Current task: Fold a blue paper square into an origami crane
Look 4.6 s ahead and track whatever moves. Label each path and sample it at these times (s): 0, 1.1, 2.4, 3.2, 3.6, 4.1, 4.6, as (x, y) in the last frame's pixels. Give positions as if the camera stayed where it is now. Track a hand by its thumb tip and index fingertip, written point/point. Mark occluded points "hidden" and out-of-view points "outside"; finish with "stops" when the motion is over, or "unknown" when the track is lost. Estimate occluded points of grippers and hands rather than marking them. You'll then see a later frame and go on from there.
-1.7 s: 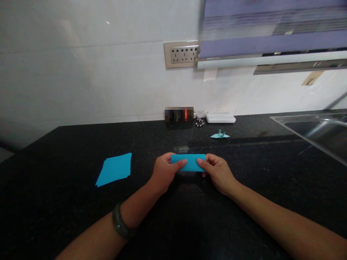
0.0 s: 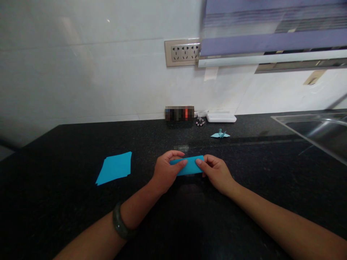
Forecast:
left hand: (187, 162)/(184, 156) (187, 162)/(187, 155) (186, 162)/(187, 163) stops
right hand: (198, 161)/(201, 168) (201, 159)/(202, 167) (199, 162)/(200, 169) (198, 164)/(200, 170) (195, 167)/(196, 165) (196, 164)/(198, 169) (201, 159)/(199, 162)

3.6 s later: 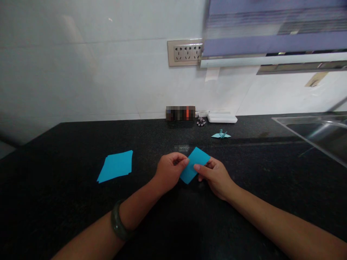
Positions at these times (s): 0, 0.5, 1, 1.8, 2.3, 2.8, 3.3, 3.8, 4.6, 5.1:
folded blue origami paper: (194, 164) (191, 163) (192, 161) (195, 174) (190, 170) (195, 177) (181, 162) (190, 165) (187, 166) (185, 169)
left hand: (189, 160)/(188, 163) (186, 158)/(187, 161) (186, 159)/(187, 163) (193, 171)/(193, 170) (177, 159)/(179, 162) (190, 162)/(191, 166) (175, 147)/(172, 151) (171, 141)/(176, 147) (188, 158)/(189, 164) (183, 153)/(190, 156)
right hand: (195, 166)/(196, 165) (197, 164)/(198, 168) (202, 159)/(199, 161) (200, 171)/(195, 172) (200, 169)/(197, 170) (201, 169)/(198, 173) (206, 153)/(202, 158) (198, 161)/(200, 170) (193, 170)/(202, 180) (200, 173)/(191, 167)

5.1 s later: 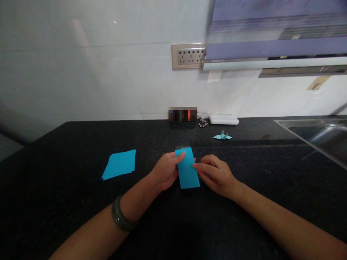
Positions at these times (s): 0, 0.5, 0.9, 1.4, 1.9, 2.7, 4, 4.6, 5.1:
folded blue origami paper: (187, 168) (190, 160) (192, 160) (193, 165) (194, 166) (193, 173) (194, 174) (191, 167) (192, 180)
left hand: (186, 153)/(192, 156) (183, 148)/(196, 153) (194, 159)/(198, 160) (195, 161)/(199, 164) (196, 161)/(200, 165) (196, 168)/(196, 169) (194, 167)/(194, 170) (190, 161)/(189, 163) (192, 170)/(192, 175)
right hand: (201, 173)/(194, 166) (199, 164)/(199, 169) (199, 164)/(200, 167) (203, 160)/(201, 161) (203, 160)/(202, 163) (200, 165)/(199, 169) (197, 165)/(198, 173) (201, 166)/(201, 171) (200, 174)/(201, 177)

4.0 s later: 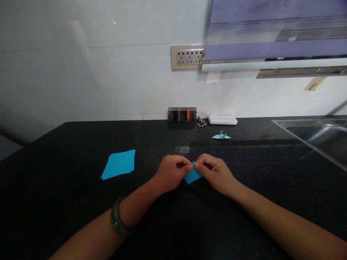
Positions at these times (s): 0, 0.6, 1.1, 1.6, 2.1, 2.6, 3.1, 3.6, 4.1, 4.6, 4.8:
folded blue origami paper: (192, 174) (190, 167) (191, 180) (195, 169) (195, 169) (196, 169) (197, 175) (194, 173) (188, 163) (190, 166) (189, 163)
left hand: (193, 167)/(193, 170) (189, 161)/(188, 163) (191, 170)/(191, 175) (191, 162)/(192, 168) (192, 162)/(191, 168) (192, 162)/(192, 167) (195, 166)/(196, 169) (192, 164)/(194, 168) (187, 157)/(188, 159) (189, 158)/(190, 161) (186, 155)/(187, 159)
right hand: (196, 165)/(197, 172) (200, 166)/(200, 171) (199, 173)/(199, 177) (200, 162)/(202, 167) (203, 162)/(204, 169) (201, 160)/(199, 164) (199, 163)/(200, 169) (198, 164)/(199, 173) (199, 165)/(200, 172) (195, 167)/(196, 177) (200, 161)/(200, 170)

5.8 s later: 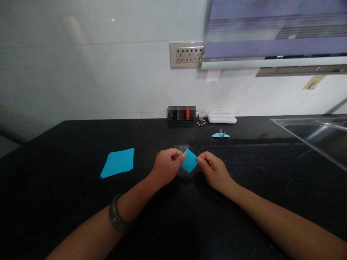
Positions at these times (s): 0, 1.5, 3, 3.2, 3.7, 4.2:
folded blue origami paper: (189, 161) (197, 168) (190, 167) (187, 168) (182, 168) (181, 169)
left hand: (186, 154)/(184, 161) (191, 162)/(193, 156) (186, 159)/(189, 161) (186, 159)/(189, 162) (185, 159)/(186, 161) (187, 156)/(187, 162)
right hand: (199, 159)/(200, 166) (199, 158)/(201, 165) (198, 164)/(197, 158) (200, 167)/(193, 160) (199, 175)/(188, 168) (199, 176)/(187, 170)

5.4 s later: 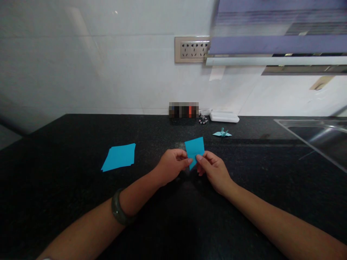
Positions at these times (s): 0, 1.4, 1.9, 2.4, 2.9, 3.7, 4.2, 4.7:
folded blue origami paper: (194, 151) (195, 151) (193, 150) (194, 151) (193, 155) (189, 151) (188, 151) (186, 148)
right hand: (198, 157)/(198, 162) (200, 156)/(199, 164) (200, 156)/(198, 163) (201, 155)/(200, 163) (201, 156)/(202, 164) (195, 160)/(196, 167) (194, 161)/(196, 169) (194, 162)/(196, 172)

